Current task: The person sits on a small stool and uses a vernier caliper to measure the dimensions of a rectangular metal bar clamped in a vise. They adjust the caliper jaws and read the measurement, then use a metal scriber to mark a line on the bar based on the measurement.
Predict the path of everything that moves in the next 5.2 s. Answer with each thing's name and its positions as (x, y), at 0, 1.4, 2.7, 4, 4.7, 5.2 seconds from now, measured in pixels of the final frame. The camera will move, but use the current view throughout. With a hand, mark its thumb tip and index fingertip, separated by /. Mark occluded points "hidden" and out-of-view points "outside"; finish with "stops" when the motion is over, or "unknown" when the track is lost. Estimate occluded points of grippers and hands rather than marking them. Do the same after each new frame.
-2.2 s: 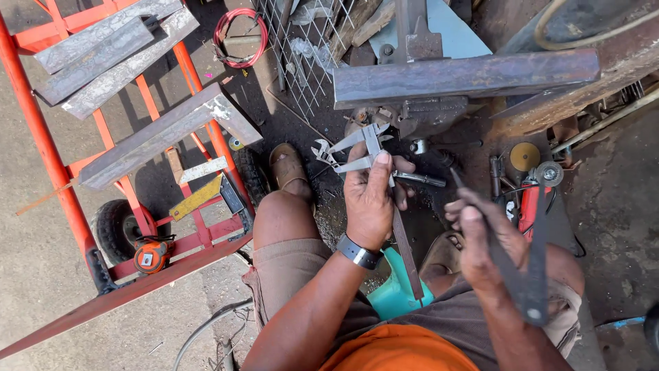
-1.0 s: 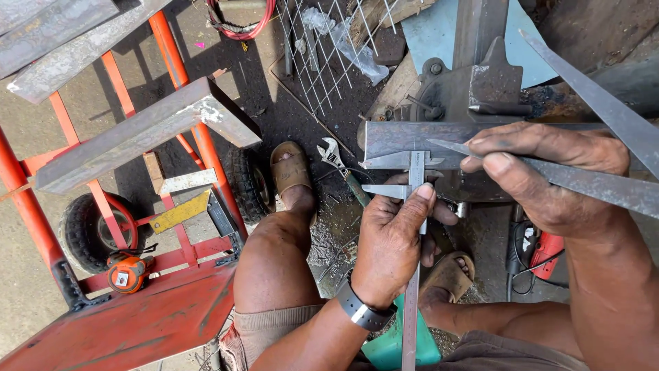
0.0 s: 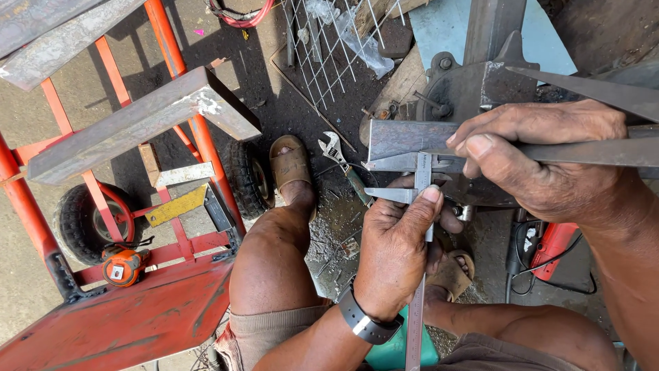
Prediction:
steel vernier caliper: (418, 258) (416, 259) (425, 289) outside (505, 315) (484, 276)
large metal divider scriber: (582, 139) (588, 142) (628, 283) outside outside outside
left hand: (434, 189)/(451, 212) (435, 192)/(443, 206) (446, 221)/(454, 213) outside (536, 257)/(534, 239) (517, 203)/(516, 200)
right hand: (474, 136)/(461, 143) (504, 130)/(493, 160) (613, 290)/(600, 250) outside outside (609, 298)/(601, 288)

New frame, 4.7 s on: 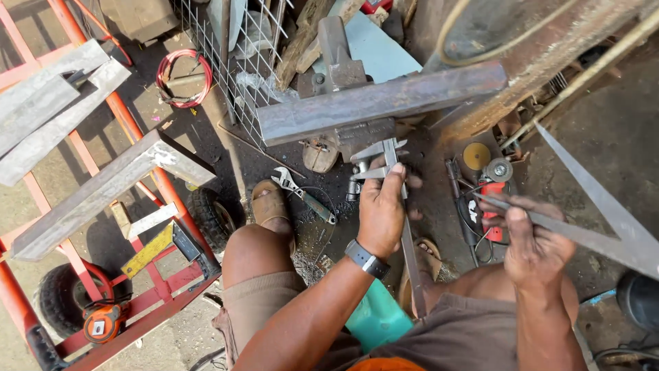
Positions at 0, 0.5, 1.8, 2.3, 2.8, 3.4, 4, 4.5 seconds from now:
steel vernier caliper: (403, 221) (376, 194) (382, 177) stops
large metal divider scriber: (587, 222) (513, 186) (430, 64) (432, 65) (430, 66) (424, 67) (419, 63) (425, 66)
left hand: (399, 168)/(401, 162) (375, 138)/(381, 140) (383, 131)/(397, 148) (383, 133)/(397, 148) (382, 132)/(398, 151) (383, 131)/(398, 150) (383, 132)/(397, 148) (382, 133)/(396, 141)
right hand: (512, 212)/(513, 201) (463, 185)/(460, 183) (394, 87)/(389, 95) (394, 86)/(395, 101) (394, 89)/(394, 93) (392, 86)/(390, 88) (386, 86)/(387, 89) (395, 82)/(386, 92)

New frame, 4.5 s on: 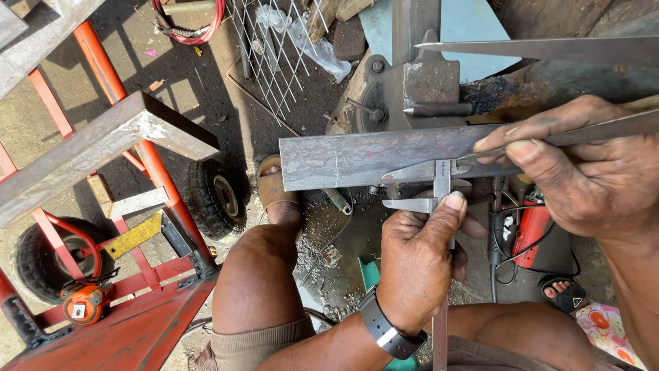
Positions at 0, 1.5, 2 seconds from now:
steel vernier caliper: (441, 266) (449, 236) (451, 259)
large metal divider scriber: (582, 128) (616, 123) (614, 129)
left hand: (457, 196)/(473, 209) (470, 239)/(478, 253) (481, 265)/(446, 278)
right hand: (513, 139)/(485, 140) (542, 115)/(543, 108) (539, 106)/(537, 99)

